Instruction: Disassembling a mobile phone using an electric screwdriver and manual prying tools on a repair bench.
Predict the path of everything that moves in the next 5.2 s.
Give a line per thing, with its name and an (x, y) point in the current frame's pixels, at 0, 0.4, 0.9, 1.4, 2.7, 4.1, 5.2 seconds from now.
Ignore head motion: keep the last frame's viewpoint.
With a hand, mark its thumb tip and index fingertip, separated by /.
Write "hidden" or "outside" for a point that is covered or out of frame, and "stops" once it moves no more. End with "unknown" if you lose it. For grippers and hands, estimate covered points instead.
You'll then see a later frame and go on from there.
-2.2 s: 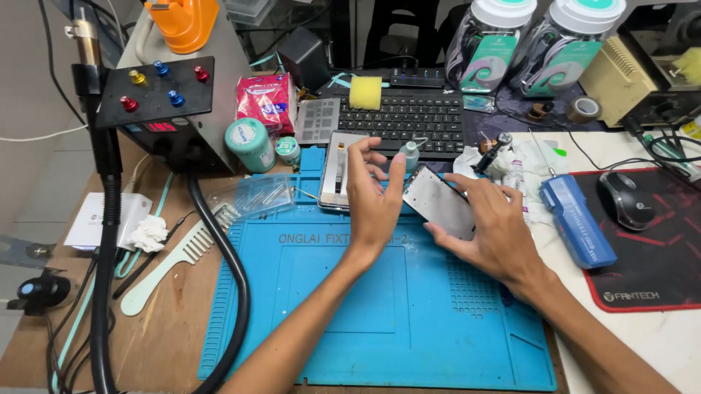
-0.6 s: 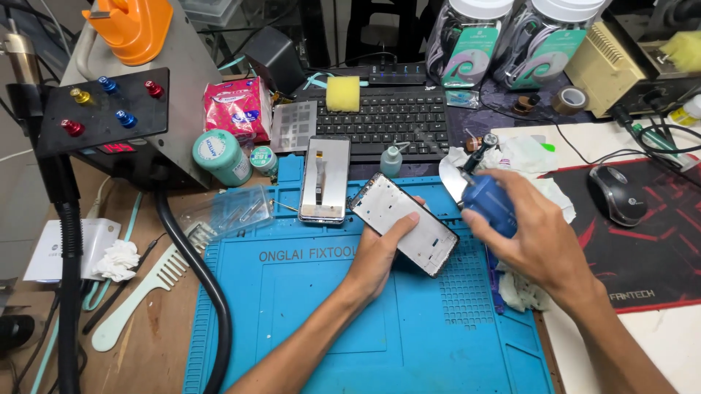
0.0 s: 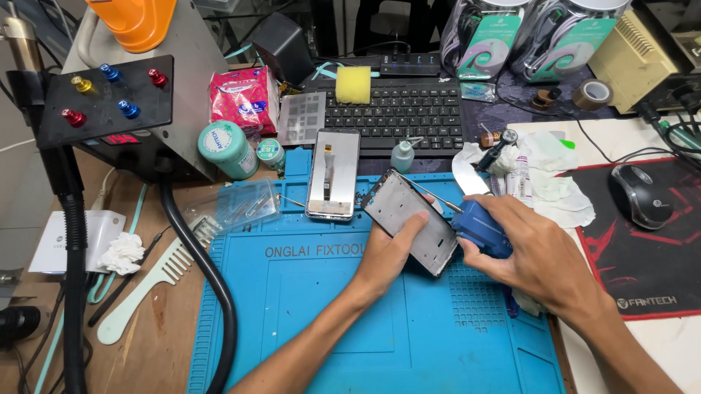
right hand: (462, 248)/(470, 201) (460, 247)/(468, 201) (461, 251)/(469, 205) (460, 252)/(465, 206) (460, 253)/(466, 208) (458, 261)/(458, 215) (465, 258)/(467, 209)

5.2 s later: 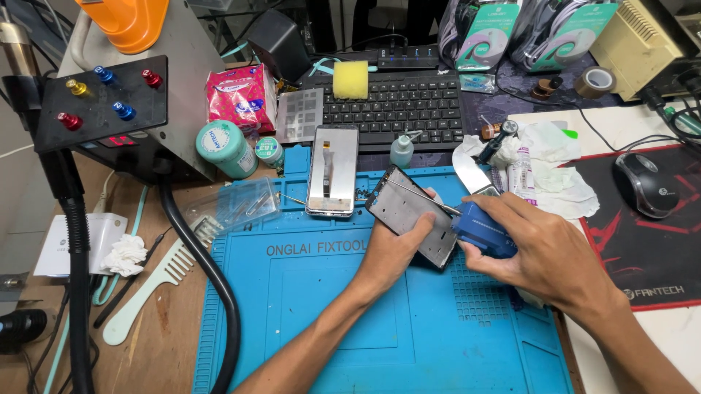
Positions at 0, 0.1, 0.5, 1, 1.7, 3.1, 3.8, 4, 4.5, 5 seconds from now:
phone body with exposed silver frame: (413, 217) (413, 217) (414, 218) (415, 219) (401, 189) (339, 153) (354, 162) (357, 165) (353, 182) (365, 198)
blue electric screwdriver: (485, 230) (486, 230) (491, 226) (491, 223) (526, 200) (498, 226) (493, 230) (494, 232) (487, 245) (485, 259)
left hand: (431, 213)/(431, 189) (431, 213)/(432, 190) (432, 212)/(431, 198) (432, 214)/(432, 196) (411, 199)/(407, 191) (330, 149)/(324, 138) (350, 164)/(344, 171) (354, 164)/(352, 163) (354, 140)/(373, 150) (337, 138)/(401, 176)
right hand: (466, 252)/(467, 202) (467, 253)/(467, 202) (470, 242)/(479, 193) (471, 240)/(478, 193) (501, 210)/(511, 163) (478, 247)/(476, 198) (473, 248)/(473, 202) (476, 252)/(473, 204) (473, 266)/(457, 219) (477, 283)/(457, 235)

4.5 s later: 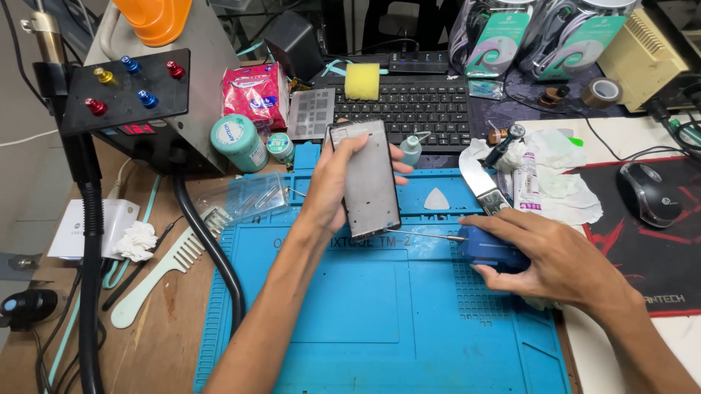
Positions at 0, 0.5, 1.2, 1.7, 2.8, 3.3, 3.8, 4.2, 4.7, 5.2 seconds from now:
phone body with exposed silver frame: (366, 180) (378, 195) (387, 200) (387, 199) (386, 196) (390, 199) (386, 196) (391, 200) stops
blue electric screwdriver: (494, 248) (491, 262) (491, 265) (487, 265) (490, 261) (486, 265) (491, 263) (487, 266) (491, 263) (485, 266)
left hand: (369, 138)/(387, 149) (354, 135)/(414, 175) (366, 145)/(412, 162) (364, 144)/(407, 162) (360, 145)/(399, 157) (363, 145)/(427, 179) (354, 140)/(419, 166) (359, 141)/(427, 180) (352, 140)/(421, 173) (354, 141)/(428, 180)
right hand: (480, 269)/(465, 222) (483, 285)/(465, 237) (478, 287)/(461, 239) (474, 284)/(456, 239) (479, 282)/(462, 235) (472, 284)/(455, 239) (478, 283)/(461, 237) (474, 284)/(456, 242) (479, 283)/(460, 240) (473, 284)/(452, 241)

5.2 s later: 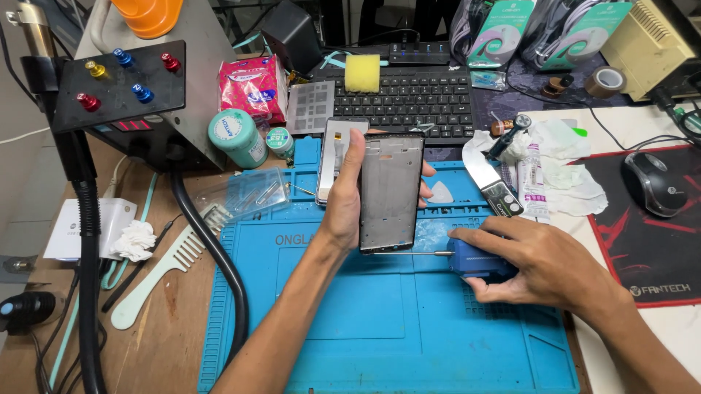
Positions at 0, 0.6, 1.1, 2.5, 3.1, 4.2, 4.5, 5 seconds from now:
phone body with exposed silver frame: (391, 193) (387, 188) (393, 192) (381, 191) (448, 209) (466, 228) stops
blue electric screwdriver: (486, 258) (495, 252) (491, 256) (613, 183) (613, 198) (639, 214) stops
white and purple glue tube: (531, 178) (531, 178) (531, 178) (531, 178) (531, 178) (535, 180) (532, 144) (524, 106)
green-handled precision knife: hidden hidden hidden (550, 227) (550, 227) (550, 227) (550, 227) (550, 208)
left hand: (353, 132)/(429, 172) (353, 133)/(419, 163) (369, 139)/(424, 159) (331, 135)/(413, 163) (442, 195)/(435, 140) (468, 236)/(463, 176) stops
right hand: (474, 276)/(452, 234) (485, 271)/(467, 229) (477, 278)/(460, 234) (579, 167)/(622, 144) (571, 181)/(611, 171) (550, 228)/(559, 245) (550, 209)/(538, 187) (549, 188)/(536, 171)

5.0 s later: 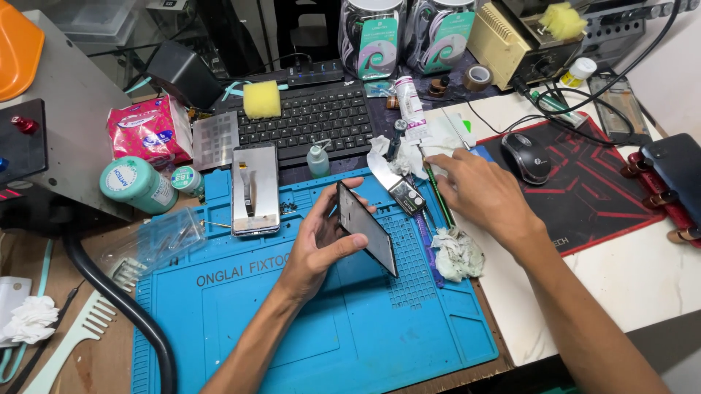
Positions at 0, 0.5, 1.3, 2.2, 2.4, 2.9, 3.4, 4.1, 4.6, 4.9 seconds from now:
phone body with exposed silver frame: (367, 229) (360, 224) (358, 225) (331, 232) (333, 236) (342, 234) stops
green-handled precision knife: (439, 197) (440, 200) (439, 199) (420, 181) (429, 190) (436, 192) (411, 252) (412, 258) (414, 259) (407, 252)
left hand: (368, 241)/(358, 183) (362, 240)/(352, 179) (362, 241)/(351, 181) (332, 266)/(315, 197) (323, 275)/(324, 222) (342, 264)/(346, 218) (354, 255)/(338, 226) (356, 256)/(341, 216) stops
right hand: (442, 178)/(431, 164) (433, 166)/(435, 167) (429, 180)/(437, 182) (422, 167)/(419, 150) (431, 169)/(421, 170) (410, 202)/(401, 203) (390, 245)/(391, 238) (392, 248)/(405, 254) (396, 246)/(405, 255) (389, 240)/(400, 246)

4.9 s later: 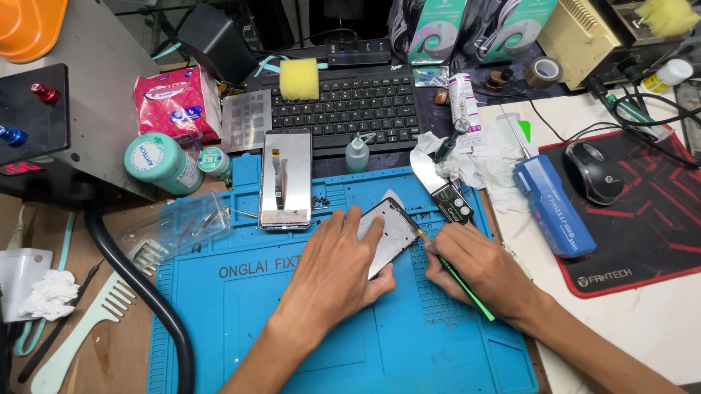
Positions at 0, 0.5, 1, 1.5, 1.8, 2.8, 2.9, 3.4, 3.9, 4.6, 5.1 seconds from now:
green-handled precision knife: (455, 274) (482, 257) (471, 278) (466, 276) (451, 264) (461, 273) (450, 263) (457, 276) (448, 269) (448, 266) (459, 274)
left hand: (389, 267)/(377, 222) (388, 268)/(378, 222) (390, 267)/(378, 220) (390, 267)/(379, 221) (389, 267)/(378, 221) (392, 270)/(379, 225) (391, 269)/(379, 225) (396, 280)/(374, 222) (401, 283)/(371, 224) (400, 283)/(373, 223) (397, 279)/(379, 236)
right hand: (428, 252)/(440, 262) (450, 241)/(452, 229) (445, 258)/(448, 256) (436, 256)/(442, 259) (425, 245)/(429, 247) (431, 251)/(435, 256) (425, 241)/(427, 247) (434, 255)/(436, 260) (426, 248)/(430, 256) (424, 245)/(427, 251) (433, 251)/(440, 259)

